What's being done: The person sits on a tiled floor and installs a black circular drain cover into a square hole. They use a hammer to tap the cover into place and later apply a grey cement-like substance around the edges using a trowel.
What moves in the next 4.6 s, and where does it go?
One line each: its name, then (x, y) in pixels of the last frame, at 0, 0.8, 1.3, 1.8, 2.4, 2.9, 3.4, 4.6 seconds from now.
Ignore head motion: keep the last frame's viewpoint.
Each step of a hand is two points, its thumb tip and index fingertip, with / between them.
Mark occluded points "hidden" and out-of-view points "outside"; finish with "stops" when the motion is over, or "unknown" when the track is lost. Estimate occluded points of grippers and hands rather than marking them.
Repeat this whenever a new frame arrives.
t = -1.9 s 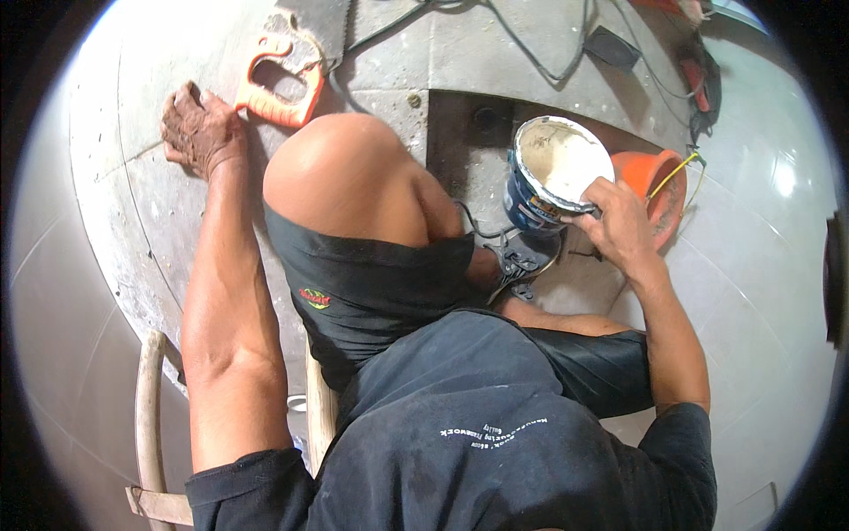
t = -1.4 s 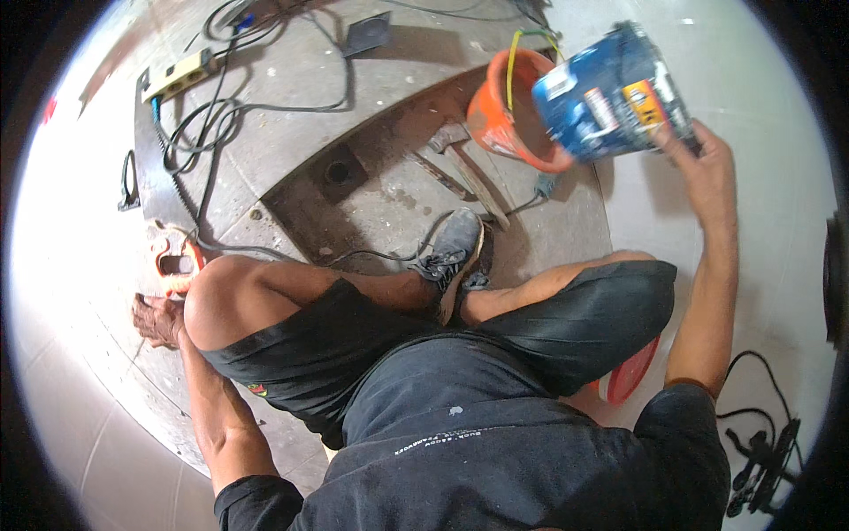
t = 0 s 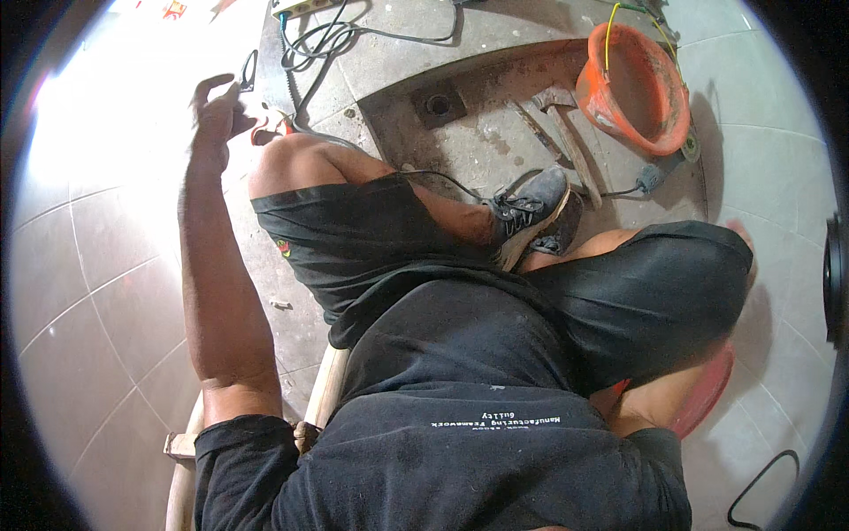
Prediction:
black square drain cover: outside outside outside outside outside (496, 55) (493, 75) (454, 105)
right hand: (708, 228)/(709, 224) (754, 222)/(744, 224) (745, 266)/(737, 273) (531, 35)/(532, 41) outside/(517, 2) (529, 90)/(531, 78) (540, 106)/(536, 90) (476, 113)/(479, 112)

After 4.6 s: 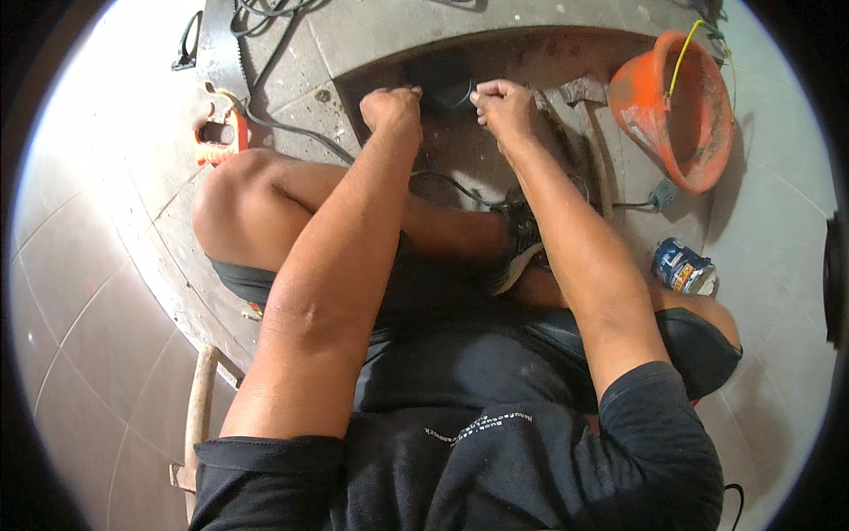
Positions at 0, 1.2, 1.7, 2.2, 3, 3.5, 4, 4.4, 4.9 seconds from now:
left hand: (421, 98)/(407, 95) (417, 94)/(402, 103) (417, 89)/(397, 100) (414, 90)/(395, 95) (417, 100)/(409, 77) (421, 104)/(411, 74) (420, 104)/(409, 76) (424, 96)/(402, 79) (429, 85)/(408, 90)
right hand: (472, 94)/(475, 93) (475, 87)/(484, 90) (476, 86)/(485, 89) (475, 87)/(484, 70) (480, 88)/(482, 69) (480, 95)/(485, 73) stops

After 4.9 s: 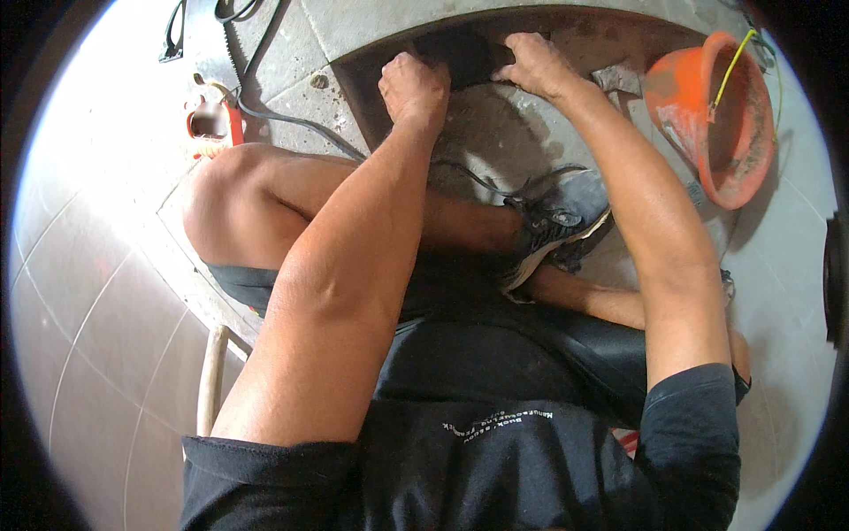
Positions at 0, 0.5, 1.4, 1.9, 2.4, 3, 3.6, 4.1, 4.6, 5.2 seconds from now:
left hand: (441, 63)/(418, 68) (433, 67)/(411, 60) (438, 81)/(421, 55) (440, 80)/(419, 45) (438, 81)/(421, 55) (440, 84)/(419, 47) (422, 77)/(405, 76) (449, 100)/(430, 60) (443, 86)/(421, 56) (446, 86)/(424, 55)
right hand: (497, 75)/(509, 52) (496, 75)/(506, 50) (500, 73)/(511, 48) (500, 72)/(508, 47) (499, 71)/(506, 45) (502, 70)/(500, 38) (552, 91)/(557, 81) (504, 80)/(498, 57) (504, 65)/(500, 42) (500, 69)/(476, 51)

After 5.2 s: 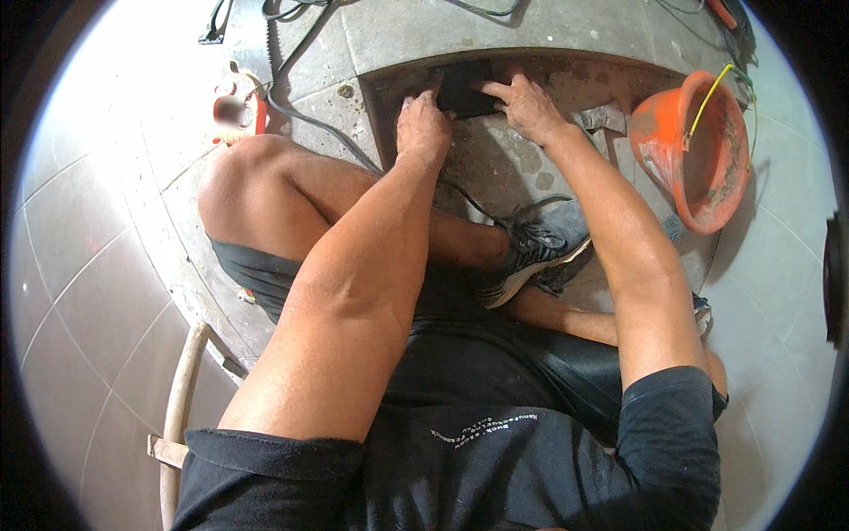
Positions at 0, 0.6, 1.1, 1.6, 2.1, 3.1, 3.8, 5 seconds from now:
right hand: (501, 104)/(482, 86) (508, 103)/(484, 93) (503, 105)/(480, 90) (506, 104)/(485, 86) (510, 104)/(485, 94) (505, 102)/(488, 93) (506, 106)/(483, 95) (496, 106)/(500, 101)

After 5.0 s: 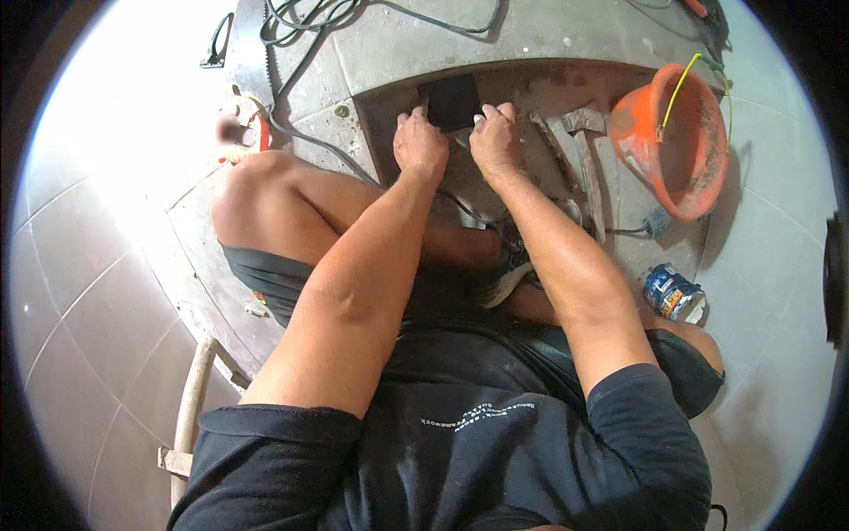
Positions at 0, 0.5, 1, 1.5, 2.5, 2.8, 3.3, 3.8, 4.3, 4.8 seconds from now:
black square drain cover: (452, 102) (449, 99) (558, 31) (549, 9) stops
wooden-handled hatchet hammer: (590, 173) (590, 173) (590, 173) (590, 173) (590, 173) (590, 173) (590, 173) (586, 161) (593, 192) (558, 311)
left hand: (434, 130)/(424, 107) (429, 125)/(420, 105) (233, 65)/(233, 65) (224, 161)/(223, 165) (217, 83)/(221, 97) (391, 151)/(388, 146) (452, 198)/(446, 187) (441, 35)/(434, 33) (436, 20)/(420, 31) (421, 36)/(411, 45)
right hand: (480, 117)/(483, 112) (470, 109)/(476, 105) (572, 53)/(579, 52) (573, 31)/(579, 27) (539, 192)/(546, 184) (527, 195)/(535, 195) (532, 206)/(541, 209) (579, 174)/(594, 160) (588, 173)/(591, 171) (539, 273)/(538, 275)

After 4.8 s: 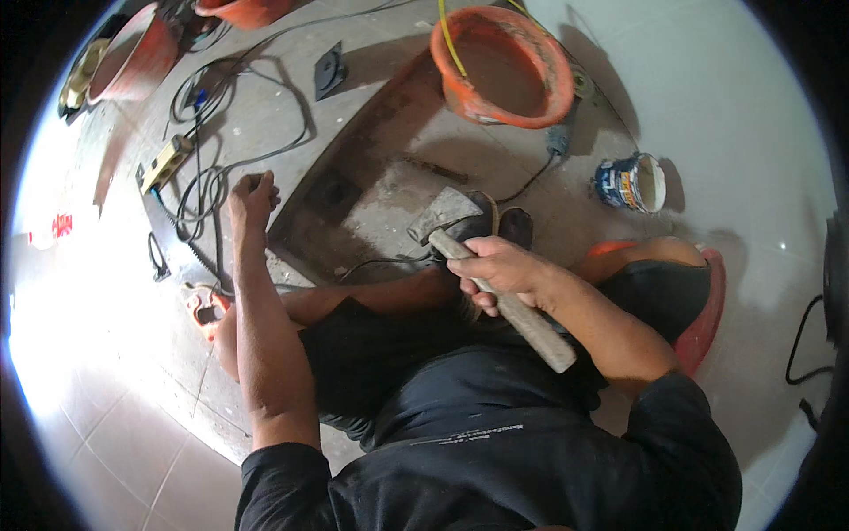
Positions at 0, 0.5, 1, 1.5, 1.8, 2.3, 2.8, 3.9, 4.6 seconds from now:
wooden-handled hatchet hammer: (491, 284) (537, 270) (529, 272) (492, 266) (457, 236) (435, 204) (418, 174) (365, 242) (376, 227)
metal chisel: (435, 169) (435, 169) (427, 171) (335, 166) (345, 159) (348, 162) (354, 156) (266, 168) (270, 171)
left hand: (271, 170)/(272, 180) (436, 192)/(438, 175) (447, 178)/(450, 168) (349, 157)/(346, 147) (355, 161)/(352, 149) (361, 165)/(350, 154) (363, 164)/(346, 147) (253, 109)/(261, 128) (258, 110)/(267, 131)
right hand: (456, 268)/(461, 270) (526, 218)/(521, 225) (519, 228)/(508, 228) (472, 241)/(471, 243) (438, 210)/(436, 213) (417, 168)/(417, 174) (395, 149)/(403, 151) (354, 232)/(356, 204) (367, 223)/(361, 195)

